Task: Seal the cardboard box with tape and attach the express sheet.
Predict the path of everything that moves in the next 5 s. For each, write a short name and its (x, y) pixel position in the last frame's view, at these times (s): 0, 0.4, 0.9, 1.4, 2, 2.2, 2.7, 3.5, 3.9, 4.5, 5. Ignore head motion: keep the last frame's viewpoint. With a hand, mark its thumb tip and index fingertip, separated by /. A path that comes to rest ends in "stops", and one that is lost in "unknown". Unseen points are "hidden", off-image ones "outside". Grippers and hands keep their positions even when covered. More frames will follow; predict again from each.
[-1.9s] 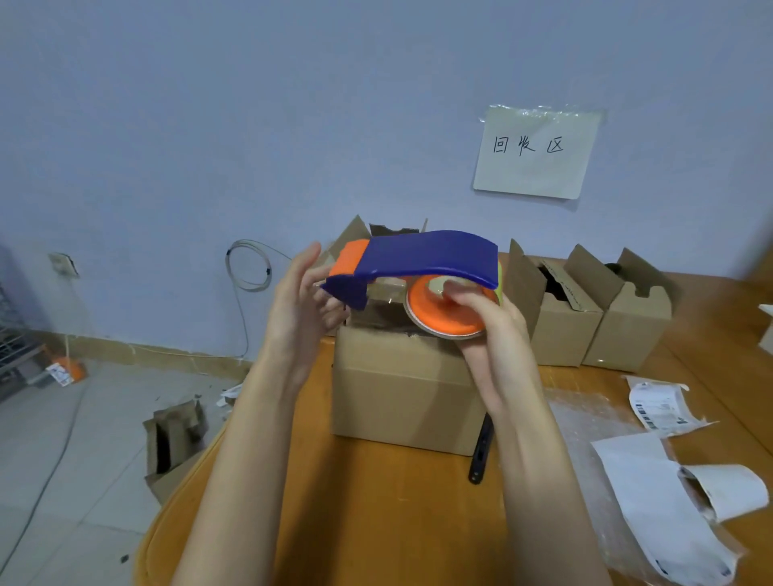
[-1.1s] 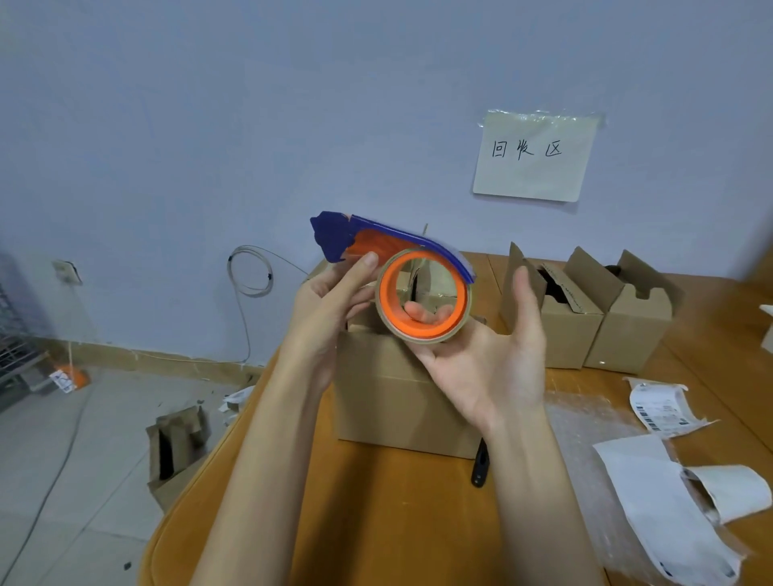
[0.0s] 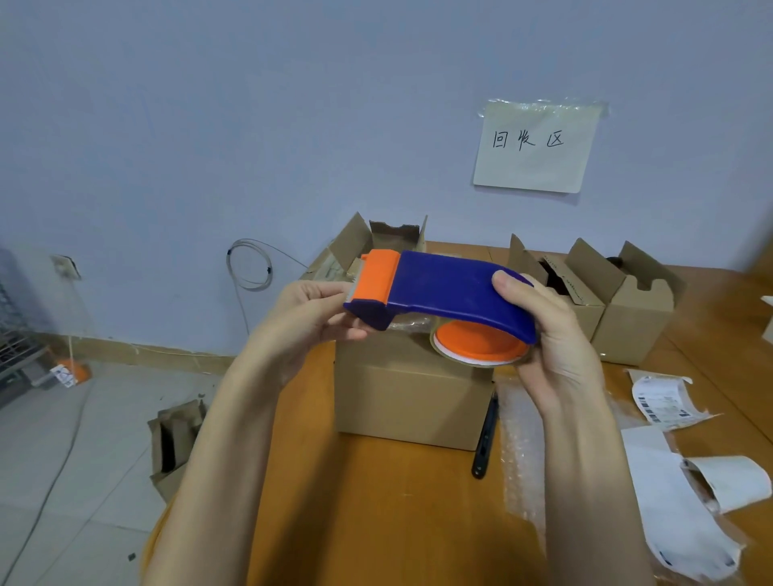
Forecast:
blue and orange tape dispenser: (447, 300) (502, 318) (530, 299) (521, 314) (481, 322) (478, 326) (480, 327) (479, 329) (478, 328) (417, 325) (497, 359)
clean brown cardboard box: (413, 384) (413, 384) (415, 379) (413, 381) (413, 386) (413, 386) (411, 387) (411, 387) (411, 387) (348, 385) (349, 381)
left hand: (367, 300)/(384, 305) (317, 299)/(329, 302) (392, 329)/(364, 283) (397, 347)/(362, 311) (390, 351)/(345, 315) (370, 335)/(346, 320) (328, 326)/(342, 332) (326, 334)/(322, 316) (382, 326)/(370, 328) (332, 329)/(321, 335) (320, 327)/(319, 330)
right hand: (486, 282)/(481, 267) (542, 290)/(532, 291) (576, 271)/(573, 272) (554, 279)/(551, 282) (491, 287)/(496, 292) (488, 289)/(490, 295) (491, 292)/(497, 299) (489, 293)/(494, 300) (491, 295)/(496, 301) (427, 290)/(428, 295) (517, 334)/(518, 340)

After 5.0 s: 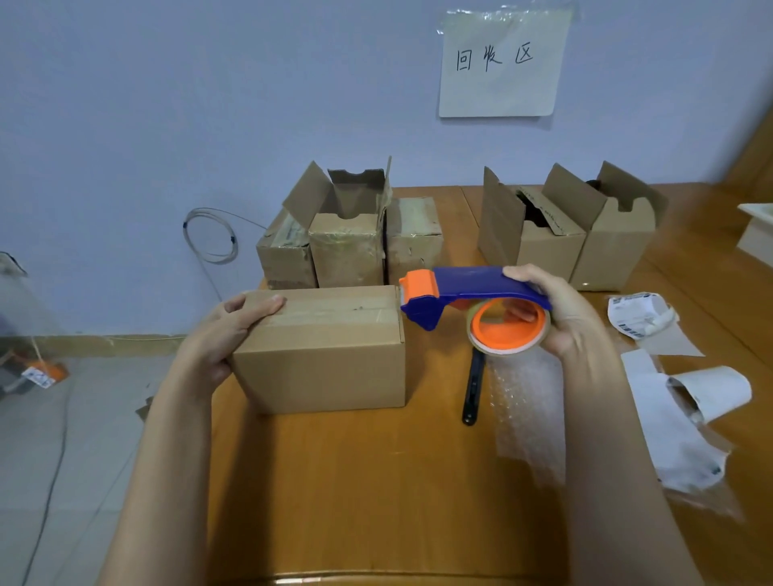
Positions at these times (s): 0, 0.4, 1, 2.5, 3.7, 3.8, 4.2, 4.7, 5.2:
blue and orange tape dispenser: (478, 304) (488, 310) (504, 307) (442, 350) stops
clean brown cardboard box: (322, 348) (321, 348) (322, 348) (322, 346) (321, 333) (340, 341) (344, 347) (340, 383) (340, 383)
left hand: (283, 295)/(285, 298) (284, 295)/(285, 299) (285, 297)/(284, 299) (247, 312)/(237, 302) (231, 281)/(261, 319) (268, 284)/(285, 316) (301, 291)/(284, 284) (603, 330)/(617, 332) (634, 335)/(646, 339)
right hand: (497, 274)/(498, 281) (512, 283)/(507, 288) (512, 285)/(525, 287) (379, 318)/(408, 288) (290, 384)/(307, 312) (277, 418)/(280, 360) (294, 397)/(280, 384) (671, 331)/(660, 299) (667, 328)/(660, 324)

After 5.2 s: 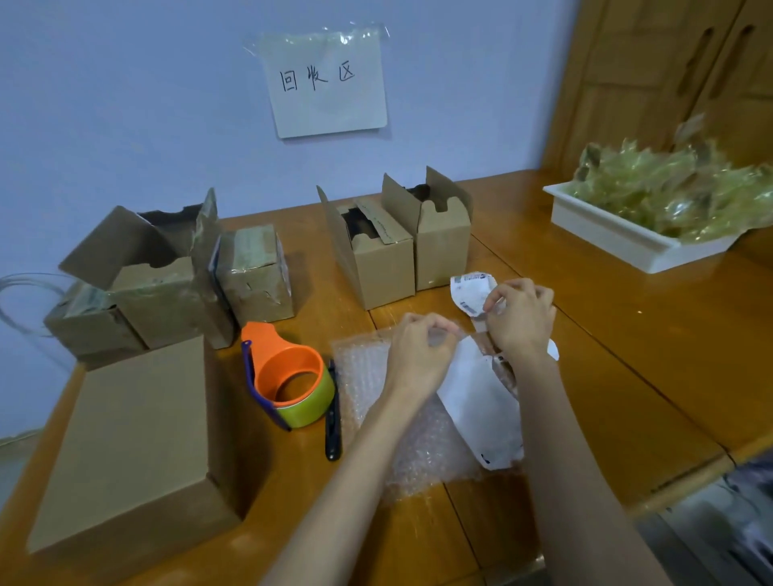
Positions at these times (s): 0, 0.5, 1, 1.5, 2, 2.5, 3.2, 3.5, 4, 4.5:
printed express label: (473, 294) (379, 287) (306, 321) (150, 374) (117, 359) (134, 367) (124, 351) (131, 377) (119, 393) (146, 404)
left hand: (455, 328)/(464, 329) (384, 293)/(397, 303) (268, 317)/(289, 315) (161, 390)/(94, 314) (86, 429)/(95, 399) (72, 369)/(37, 321) (102, 351)/(86, 333) (102, 360)/(80, 341) (109, 361)/(84, 352) (120, 374)/(118, 369)
right hand: (493, 310)/(486, 308) (393, 314)/(387, 314) (334, 316)/(320, 301) (190, 372)/(154, 323) (136, 369)/(163, 312) (181, 370)/(169, 327) (180, 386)/(120, 386) (138, 325)/(141, 385) (152, 407)/(120, 372) (147, 426)/(140, 378)

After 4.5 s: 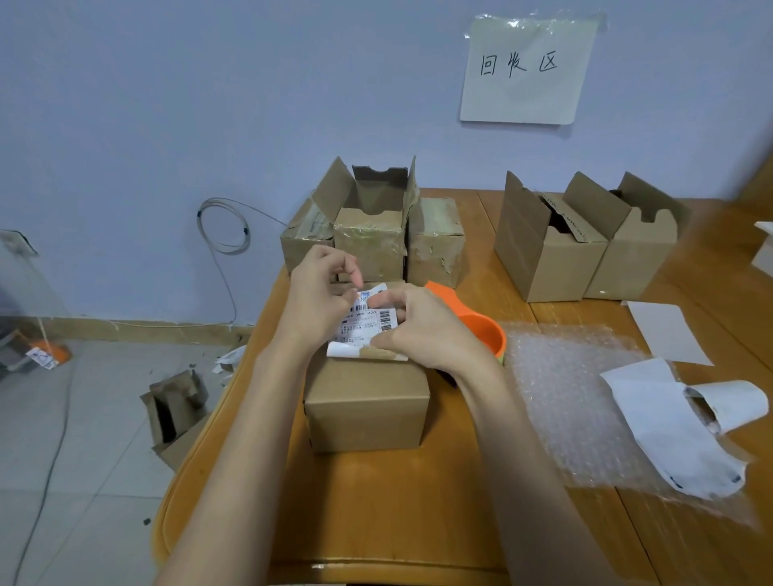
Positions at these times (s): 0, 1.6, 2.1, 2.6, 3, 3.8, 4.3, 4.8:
clean brown cardboard box: (367, 381) (367, 381) (367, 381) (367, 381) (366, 371) (425, 303) (554, 192) (526, 206)
printed express label: (366, 324) (351, 343) (365, 342) (365, 342) (362, 343) (412, 294) (507, 197) (482, 221)
right hand: (373, 341)/(365, 301) (333, 315)/(353, 277) (384, 330)/(394, 282) (367, 340)/(397, 294) (377, 348)/(412, 295) (417, 336)/(483, 253) (510, 222)/(572, 167) (481, 250)/(502, 207)

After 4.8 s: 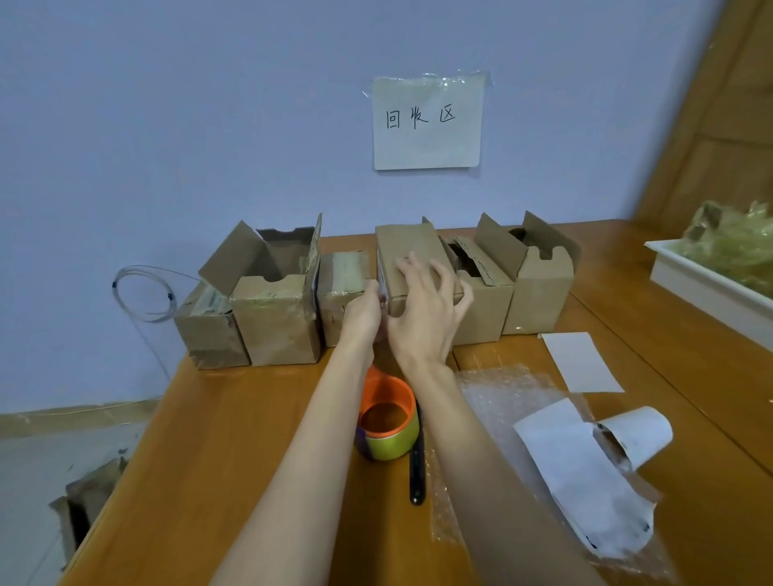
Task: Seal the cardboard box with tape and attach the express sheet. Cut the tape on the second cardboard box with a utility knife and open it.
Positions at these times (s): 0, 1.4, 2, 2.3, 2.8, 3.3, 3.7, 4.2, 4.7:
clean brown cardboard box: (411, 266) (402, 276) (415, 303) stops
small worn taped cardboard box: (342, 290) (342, 290) (342, 290) (342, 280) (348, 283) (342, 277) (348, 267) (359, 284) (357, 301)
open cardboard box with tape remnants: (277, 297) (277, 297) (277, 297) (277, 297) (277, 297) (277, 297) (250, 307) (245, 314) (276, 298)
left hand: (373, 283)/(394, 296) (391, 267)/(384, 279) (315, 294)/(329, 298) (345, 286)/(330, 283) (349, 286)/(328, 286) (344, 286)/(332, 286) (340, 273)/(335, 268) (326, 273)/(332, 273) (303, 313)/(285, 291)
right hand: (387, 306)/(400, 263) (398, 285)/(397, 258) (349, 300)/(360, 274) (357, 296)/(378, 279) (361, 300)/(377, 299) (356, 292)/(376, 278) (350, 266)/(385, 253) (331, 289)/(395, 239) (330, 312)/(380, 266)

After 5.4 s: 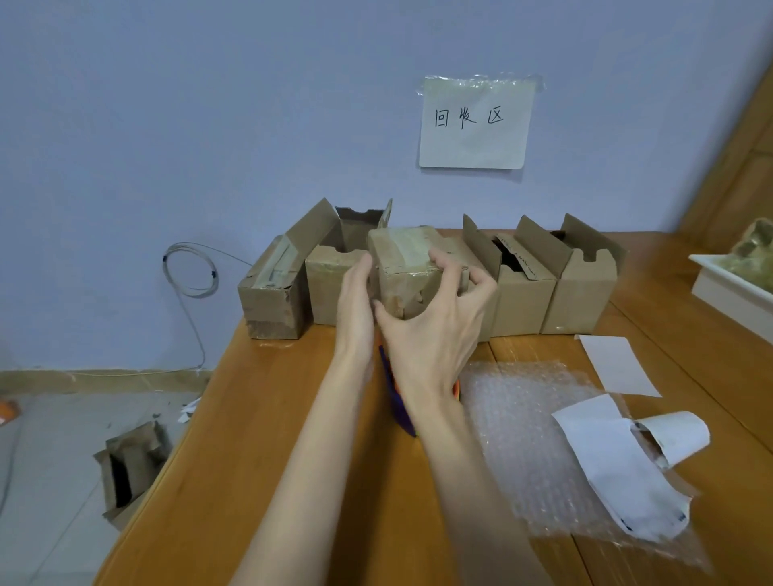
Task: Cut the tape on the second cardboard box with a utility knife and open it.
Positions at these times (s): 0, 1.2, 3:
small worn taped cardboard box: (408, 272) (337, 390) (342, 389)
black utility knife: (455, 455) (455, 455) (331, 334)
left hand: (371, 259)/(382, 258) (301, 356)/(291, 336) (317, 345)/(302, 318)
right hand: (372, 295)/(433, 252) (474, 363)/(474, 344) (356, 321)/(345, 312)

